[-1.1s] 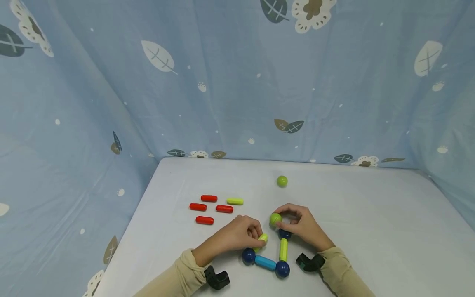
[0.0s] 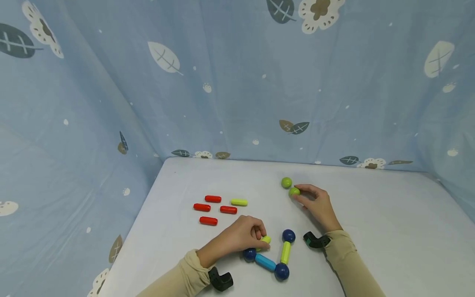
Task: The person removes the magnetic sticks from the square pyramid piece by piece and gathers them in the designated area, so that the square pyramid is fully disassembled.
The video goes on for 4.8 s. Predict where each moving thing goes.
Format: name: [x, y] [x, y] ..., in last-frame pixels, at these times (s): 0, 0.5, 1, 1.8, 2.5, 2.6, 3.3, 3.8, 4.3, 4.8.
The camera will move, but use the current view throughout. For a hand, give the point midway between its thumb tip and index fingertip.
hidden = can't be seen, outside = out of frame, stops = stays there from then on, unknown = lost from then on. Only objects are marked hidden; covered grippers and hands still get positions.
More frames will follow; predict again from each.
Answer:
yellow-green magnetic stick: [263, 243] [264, 243] [264, 242] [266, 239] [255, 229] [256, 232] [256, 241] [243, 243] [202, 234] [192, 230]
dark blue magnetic ball: [250, 254] [250, 254] [250, 254] [252, 253] [265, 241] [268, 242] [271, 242] stops
dark blue magnetic ball: [281, 271] [281, 271] [281, 271] [281, 271] [264, 281] [266, 282] [268, 282] [270, 277] stops
yellow-green magnetic stick: [286, 252] [286, 252] [286, 252] [288, 253] [283, 282] [285, 284] [287, 285] [288, 282] stops
dark blue magnetic ball: [288, 236] [288, 236] [288, 236] [292, 238] [301, 282] [303, 286] stops
left hand: [265, 247] [266, 246] [266, 246] [271, 241] [255, 231] [254, 235] [255, 246] [242, 248] [200, 239] [189, 236]
right hand: [293, 193] [293, 193] [293, 194] [289, 213] [273, 242] [270, 241] [266, 244] [269, 241] stops

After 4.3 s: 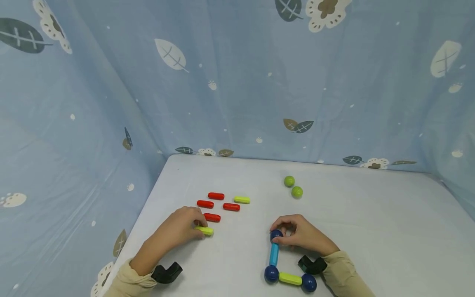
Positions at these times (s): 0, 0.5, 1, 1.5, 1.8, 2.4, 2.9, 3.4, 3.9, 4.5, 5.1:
yellow-green magnetic stick: [205, 230] [195, 226] stops
dark blue magnetic ball: [276, 236] [276, 236] [275, 236] [274, 236] [274, 235] [274, 231] [275, 228] [277, 228] [310, 196] stops
left hand: [203, 236] [193, 232] [192, 230] [203, 225] [245, 243] [272, 250] stops
right hand: [271, 239] [271, 239] [271, 239] [271, 238] [272, 236] [271, 233] [272, 231] [276, 227] [309, 196] stops

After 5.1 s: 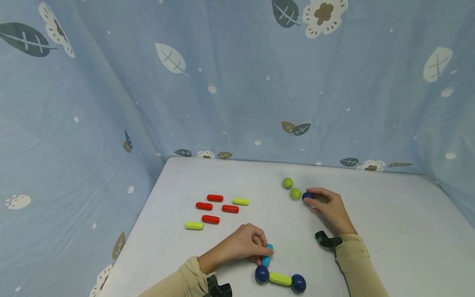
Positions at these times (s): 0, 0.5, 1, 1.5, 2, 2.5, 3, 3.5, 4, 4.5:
light blue magnetic stick: [268, 255] [268, 254] [267, 246] [264, 231] [258, 231] [247, 221] stops
dark blue magnetic ball: [262, 275] [262, 275] [257, 262] [278, 234] [275, 232] [277, 230] [277, 230] stops
yellow-green magnetic stick: [281, 279] [281, 279] [273, 272] [278, 252] [275, 249] [277, 247] [277, 247] [272, 246] [270, 246] [267, 245]
dark blue magnetic ball: [298, 283] [298, 283] [290, 283] [276, 271] [274, 268] [277, 266] [277, 266] [269, 263] [263, 264] [260, 263]
left hand: [269, 255] [269, 255] [270, 250] [259, 235] [252, 235] [242, 226] [241, 223] [263, 241] [269, 253] [266, 252]
right hand: [306, 196] [306, 195] [316, 192] [269, 227] [271, 233] stops

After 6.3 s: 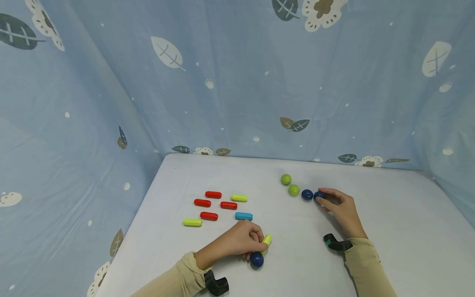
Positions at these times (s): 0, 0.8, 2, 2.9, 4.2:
dark blue magnetic ball: [257, 260] [257, 259] [274, 236] [296, 206] [330, 197]
right hand: [318, 195] [325, 189] [272, 239] [295, 207] [330, 196]

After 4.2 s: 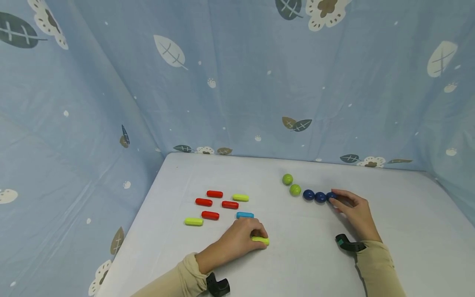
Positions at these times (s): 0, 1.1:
yellow-green magnetic stick: [260, 240] [234, 228]
left hand: [266, 246] [239, 233]

